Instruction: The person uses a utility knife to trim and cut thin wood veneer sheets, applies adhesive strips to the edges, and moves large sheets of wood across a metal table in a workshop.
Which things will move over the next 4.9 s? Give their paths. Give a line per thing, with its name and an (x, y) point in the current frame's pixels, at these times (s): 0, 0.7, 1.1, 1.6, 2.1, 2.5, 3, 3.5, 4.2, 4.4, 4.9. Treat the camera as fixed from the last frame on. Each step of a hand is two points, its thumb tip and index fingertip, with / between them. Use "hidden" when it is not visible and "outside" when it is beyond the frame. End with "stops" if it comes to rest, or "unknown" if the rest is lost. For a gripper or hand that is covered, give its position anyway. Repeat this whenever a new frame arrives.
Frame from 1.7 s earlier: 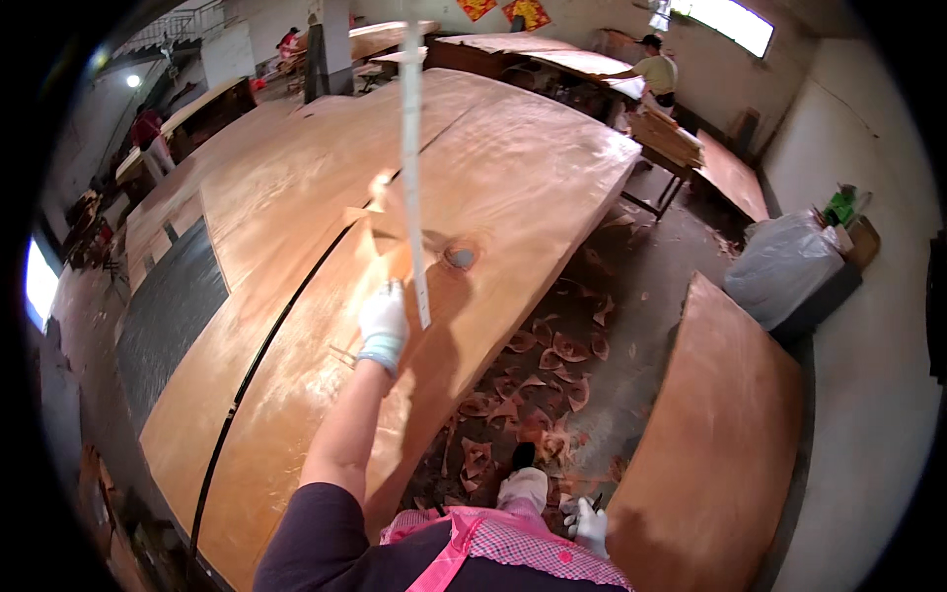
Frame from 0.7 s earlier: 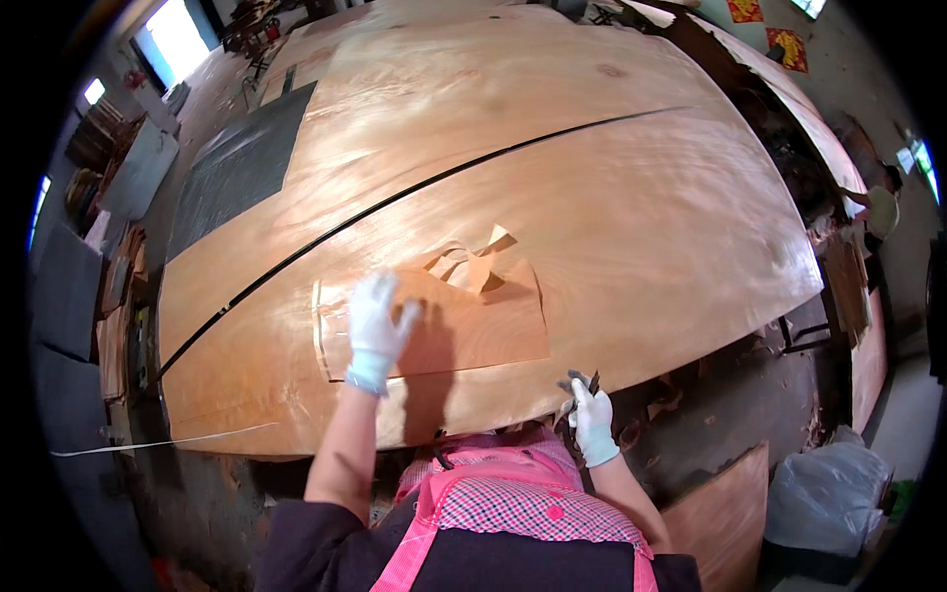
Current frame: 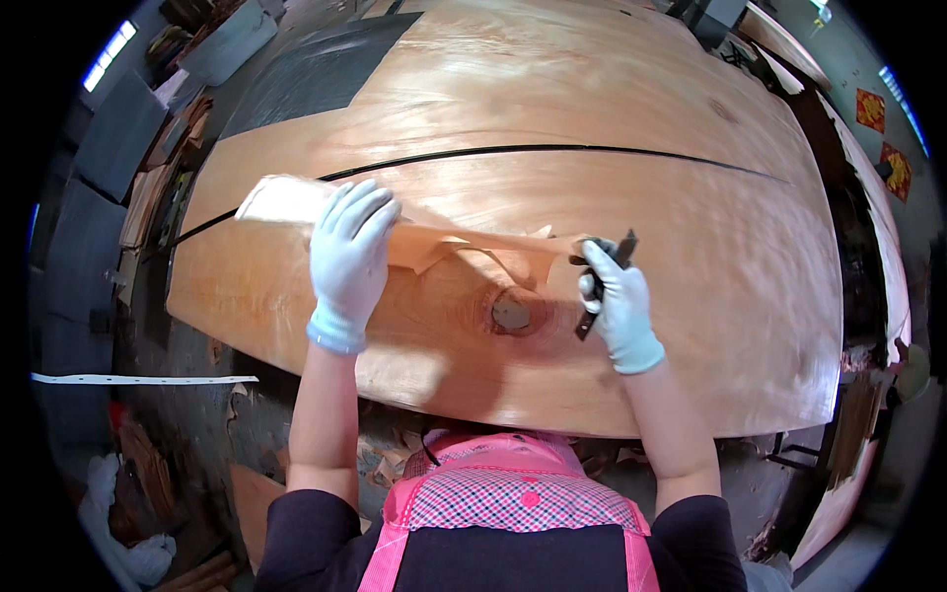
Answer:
black utility knife: (607, 284) (593, 341) (540, 347) (501, 346) (545, 301) (479, 304) (547, 298) (600, 346) (533, 323) stops
small veneer sheet with cutouts: (422, 237) (460, 253) (458, 253) (454, 252) (454, 252) (454, 252) (454, 252) (454, 252) (454, 252) (446, 241) (449, 242)
left hand: (384, 236)/(393, 221) (485, 336)/(471, 303) (472, 315)/(452, 287) (472, 316)/(453, 291) (485, 316)/(438, 288) (486, 318)/(437, 288) (490, 322)/(503, 293) (485, 322)/(500, 291) (362, 295)/(334, 294) (355, 275)/(339, 274) (356, 266)/(348, 273)
right hand: (589, 254)/(583, 260) (573, 345)/(574, 351) (528, 342)/(525, 329) (522, 368)/(506, 333) (576, 299)/(537, 299) (508, 287)/(478, 297) (582, 328)/(549, 290) (592, 354)/(595, 316) (538, 323)/(518, 305) stops

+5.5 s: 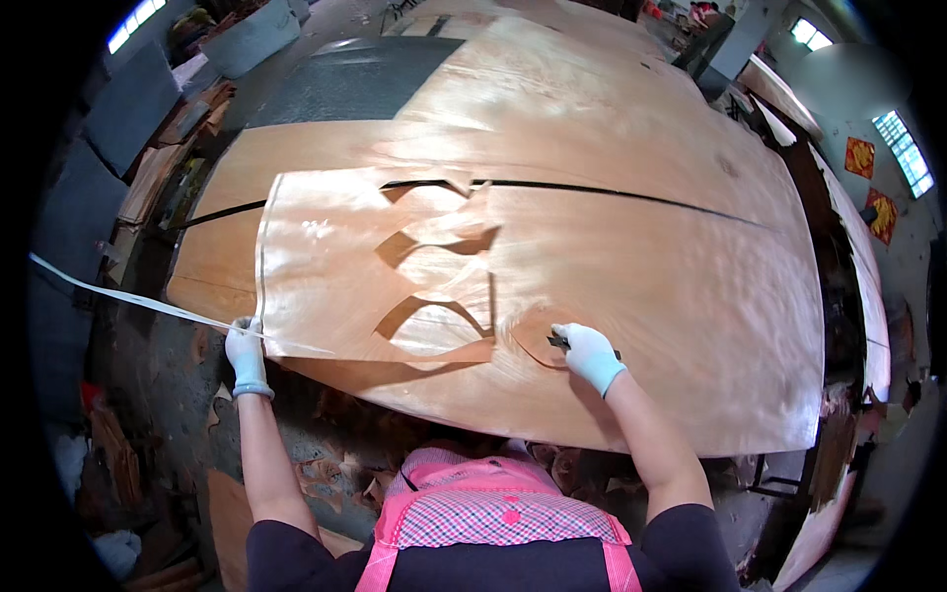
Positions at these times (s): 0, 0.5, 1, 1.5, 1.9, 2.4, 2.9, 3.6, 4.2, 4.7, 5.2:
black utility knife: (567, 343) (505, 307) (367, 316) (493, 429) (541, 396) (560, 343) (565, 341) (601, 363) (608, 350) (593, 376) (596, 401)
small veneer sheet with cutouts: (377, 269) (345, 281) stops
long white perforated tape strip: (141, 300) (141, 300) (270, 116) (265, 191) (208, 393) stops
short white tape piece: hidden hidden hidden hidden (513, 394) (498, 343) (509, 341) (546, 329) (566, 332) (546, 369) (539, 380)
left hand: (259, 317)/(258, 320) (253, 363)/(232, 358) (290, 377)/(279, 366) (376, 321)/(391, 309) (502, 409)/(504, 414) (495, 352)/(500, 358) (503, 351)/(508, 363) (542, 340)/(541, 347) (563, 343)/(548, 347) (540, 380)/(541, 390) (539, 387)/(532, 398)
right hand: (565, 345)/(555, 333) (497, 323)/(482, 296) (335, 336)/(335, 330) (461, 421)/(445, 405) (546, 395)/(533, 366) (541, 352)/(526, 332) (539, 354)/(517, 330) (578, 368)/(566, 338) (579, 347)/(565, 322) (579, 386)/(557, 352) (559, 407)/(545, 372)

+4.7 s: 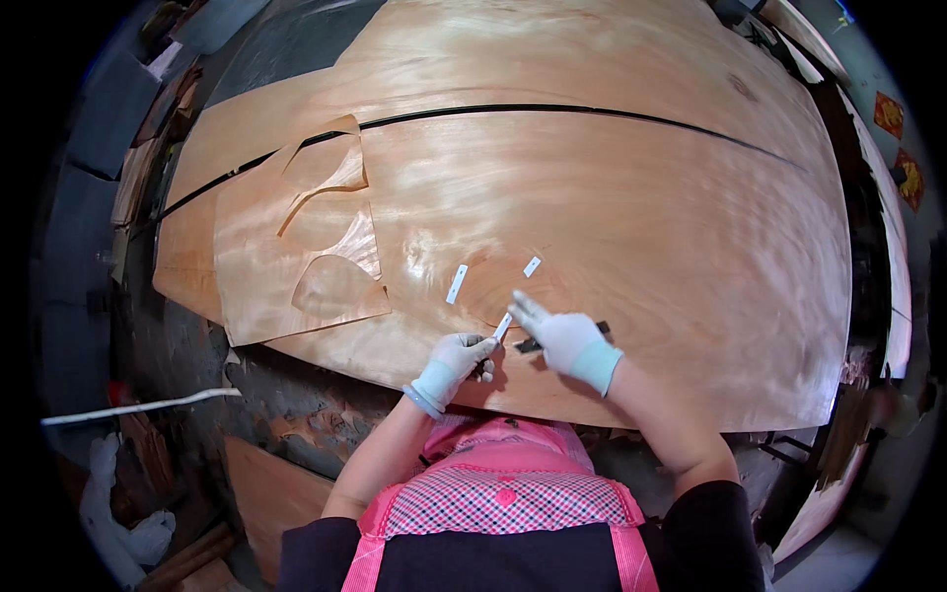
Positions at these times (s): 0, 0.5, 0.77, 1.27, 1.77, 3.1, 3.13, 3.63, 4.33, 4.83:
black utility knife: (559, 336) (565, 364) (551, 366) (577, 343) (561, 330) (240, 239) (229, 239) (115, 269) (163, 239) (169, 195)
small veneer sheet with cutouts: (296, 240) (296, 240) (296, 240) (296, 240) (296, 240) (296, 208) (286, 210) (194, 280) (157, 181) (155, 188)
short white tape piece: (502, 327) (496, 338) (462, 306) (554, 313) hidden hidden hidden hidden hidden hidden
left hand: (494, 341)/(496, 351) (495, 347)/(489, 359) (468, 319)/(458, 323) (557, 315)/(550, 335) (353, 372)/(359, 369) (182, 347)/(182, 335) (177, 348)/(177, 337) (119, 309)/(114, 292) (101, 220)/(100, 212) (138, 188)/(134, 176)
right hand: (542, 348)/(515, 307) (521, 370)/(504, 329) (521, 372)/(503, 333) (582, 347)/(562, 310) (561, 337)/(537, 307) (227, 247)/(231, 244) (217, 249)/(222, 247) (116, 277)/(109, 273) (156, 243)/(167, 226) (164, 192)/(175, 185)

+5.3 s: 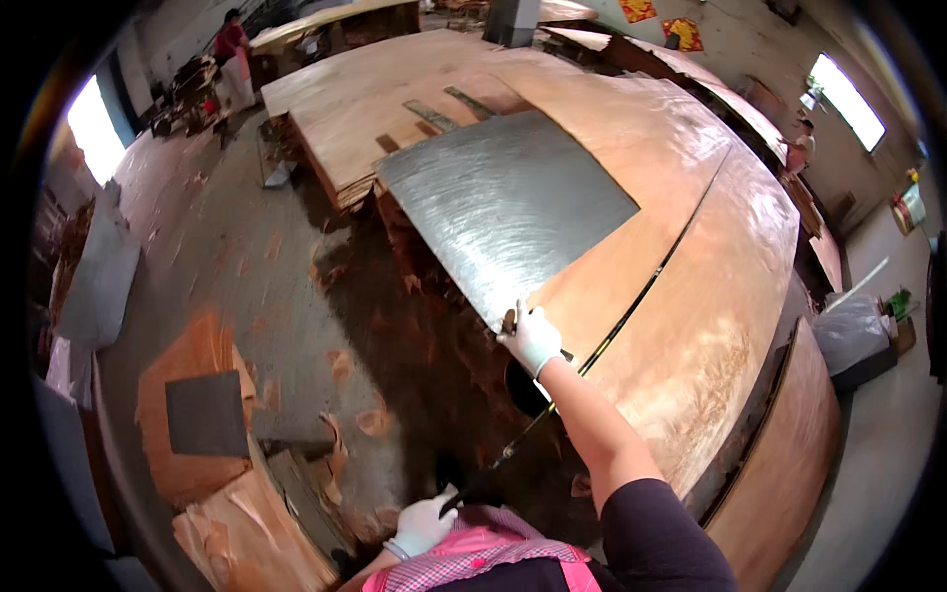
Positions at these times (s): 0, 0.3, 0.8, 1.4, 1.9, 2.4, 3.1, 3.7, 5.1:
black utility knife: (512, 321) (541, 340) (696, 435) (627, 535) (673, 502) outside outside outside outside
oval veneer patch: hidden hidden hidden hidden hidden (867, 370) (864, 438) (853, 483) hidden
long black rod: (621, 323) (654, 308) (737, 303) (595, 459) (641, 528) outside outside outside outside
large veneer sheet with knot hole: (681, 311) (688, 303) (716, 331) (738, 344) (753, 347) (794, 443) (789, 501) (786, 534) (760, 545)
left hand: (454, 511)/(452, 501) (463, 506)/(465, 505) (560, 494)/(558, 498) (592, 480)/(590, 483) (622, 559)/(606, 552) (611, 533)/(606, 537) (667, 517)/(681, 511) (672, 541)/(678, 537) (649, 588)/(651, 588)
right hand: (501, 338)/(522, 301) (526, 335)/(525, 311) (711, 405)/(706, 407) (653, 515)/(648, 514) (679, 481)/(665, 491) outside outside outside outside

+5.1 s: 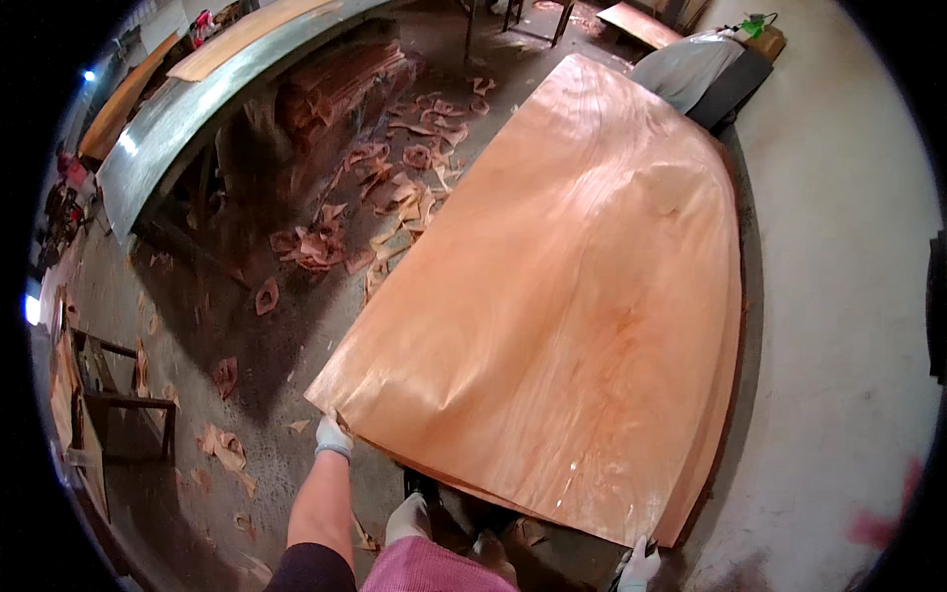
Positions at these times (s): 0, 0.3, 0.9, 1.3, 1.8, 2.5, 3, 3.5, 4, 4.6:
black utility knife: (636, 559) (626, 557) (617, 563) (604, 562) (583, 555) hidden hidden (605, 560) (582, 501) (429, 414)
long black rod: (618, 574) (601, 591) (596, 586) (586, 588) (578, 566) (579, 562) (723, 459) (695, 378) (645, 323) (492, 207)
large veneer sheet with knot hole: (555, 303) (540, 333) (527, 357) (518, 367) (537, 324) (567, 322) (585, 337) (574, 312) stops
left hand: (329, 406)/(333, 408) (338, 411)/(346, 411) (364, 438)/(364, 439) (355, 436)/(359, 438) (396, 447)/(385, 436) (474, 487)/(480, 457) (475, 484)/(482, 456) (487, 471)/(480, 448) (313, 553)/(315, 558) (250, 500)/(255, 497)
right hand: (643, 536)/(636, 544) (638, 533)/(629, 540) (633, 540)/(618, 552) (618, 544)/(609, 550) (605, 540)/(590, 544) (568, 566)/(563, 575) (670, 575)/(665, 584) (599, 548)/(595, 557) (591, 482)/(573, 488) (440, 379)/(425, 396)

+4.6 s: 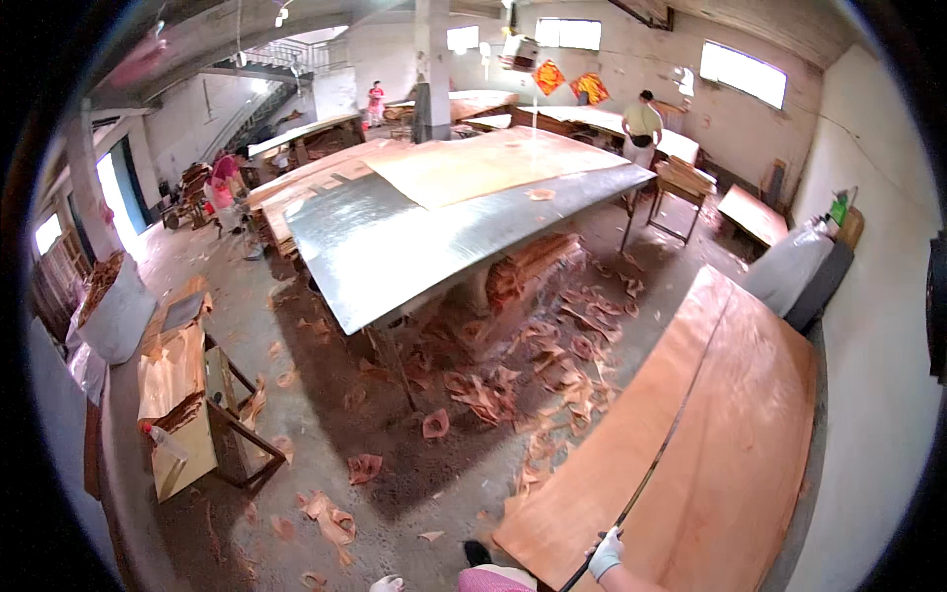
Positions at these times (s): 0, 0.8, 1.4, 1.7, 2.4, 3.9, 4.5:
black utility knife: (599, 545) (442, 345) (487, 276) (460, 234) (437, 201) (532, 284) (611, 418)
long black rod: (673, 426) (487, 237) (446, 208) (420, 201) (389, 205) (419, 191) (427, 230)
large veneer sheet: (481, 166) (481, 166) (481, 166) (481, 166) (465, 173) (476, 200) (483, 244)
left hand: (398, 577)/(401, 576) (353, 388)/(352, 388) (381, 321)/(377, 332) (385, 302)/(383, 312) (400, 294)/(402, 301) (380, 292)/(378, 300) (352, 330)/(349, 346)
right hand: (615, 524)/(599, 533) (448, 325)/(439, 336) (475, 278)/(478, 280) (457, 230)/(459, 236) (433, 202)/(437, 190) (526, 285)/(525, 285) (602, 415)/(604, 414)

